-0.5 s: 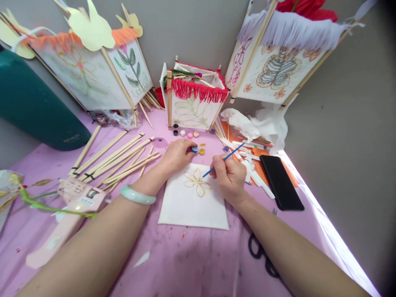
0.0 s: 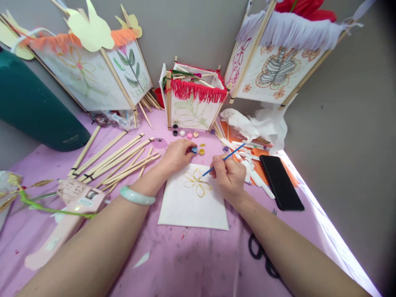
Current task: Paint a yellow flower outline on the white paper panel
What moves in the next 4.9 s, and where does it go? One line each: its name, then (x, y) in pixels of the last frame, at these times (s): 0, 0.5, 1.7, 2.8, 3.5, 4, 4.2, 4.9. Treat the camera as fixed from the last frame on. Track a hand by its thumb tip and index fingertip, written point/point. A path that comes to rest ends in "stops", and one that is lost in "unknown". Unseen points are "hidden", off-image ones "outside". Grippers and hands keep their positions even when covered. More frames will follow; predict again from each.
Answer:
thin blue paintbrush: (223, 159) (225, 159) (227, 150) (225, 159) (225, 159) (226, 159) (225, 158) (222, 158)
right hand: (216, 159)/(213, 173) (220, 156)/(214, 166) (222, 148)/(217, 153) (224, 153)/(219, 165) (222, 155)/(217, 167) (222, 155)/(217, 168) (219, 156)/(217, 170) (214, 157)/(213, 171)

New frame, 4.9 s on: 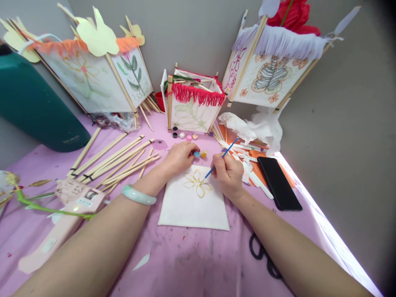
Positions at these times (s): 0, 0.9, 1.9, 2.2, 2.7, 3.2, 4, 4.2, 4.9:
thin blue paintbrush: (222, 158) (222, 158) (233, 150) (231, 150) (227, 149) (230, 153) (219, 159) stops
right hand: (215, 156)/(214, 170) (216, 156)/(214, 170) (229, 148)/(222, 154) (224, 149)/(219, 152) (221, 148)/(215, 154) (227, 149)/(220, 162) (213, 156)/(211, 170) (216, 154)/(213, 168) (213, 157)/(213, 171)

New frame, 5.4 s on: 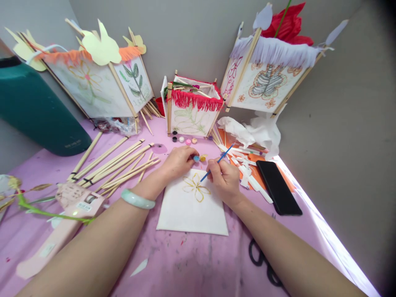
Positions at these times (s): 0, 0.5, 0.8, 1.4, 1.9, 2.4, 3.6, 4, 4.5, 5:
thin blue paintbrush: (216, 163) (215, 164) (216, 163) (228, 155) (226, 154) (229, 152) (221, 164) stops
right hand: (210, 162)/(210, 175) (208, 162)/(207, 175) (211, 162)/(209, 174) (222, 155)/(216, 157) (219, 154)/(214, 157) (223, 150)/(217, 154) (215, 163)/(211, 176) stops

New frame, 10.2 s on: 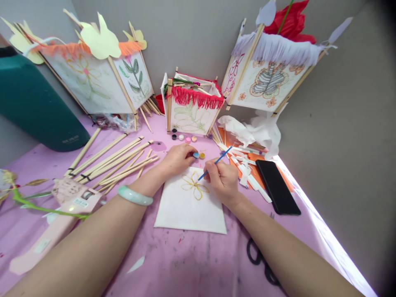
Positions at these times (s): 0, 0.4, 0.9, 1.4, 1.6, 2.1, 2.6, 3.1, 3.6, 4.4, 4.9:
right hand: (208, 164)/(206, 176) (213, 162)/(210, 175) (212, 162)/(209, 175) (209, 164)/(206, 176) (210, 164)/(207, 175) (209, 164)/(206, 174) (214, 160)/(210, 173) (209, 163)/(207, 175) (210, 163)/(207, 174) (215, 159)/(212, 173) (210, 162)/(209, 175)

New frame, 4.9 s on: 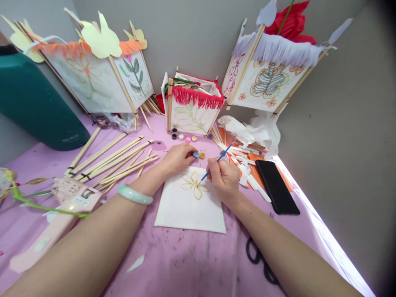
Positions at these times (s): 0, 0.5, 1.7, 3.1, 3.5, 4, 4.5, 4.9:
thin blue paintbrush: (217, 163) (220, 162) (221, 154) (224, 160) (222, 161) (219, 162) stops
right hand: (210, 161)/(209, 174) (213, 161)/(210, 174) (217, 153)/(214, 156) (218, 158)/(213, 171) (215, 159)/(210, 173) (212, 160)/(209, 173) stops

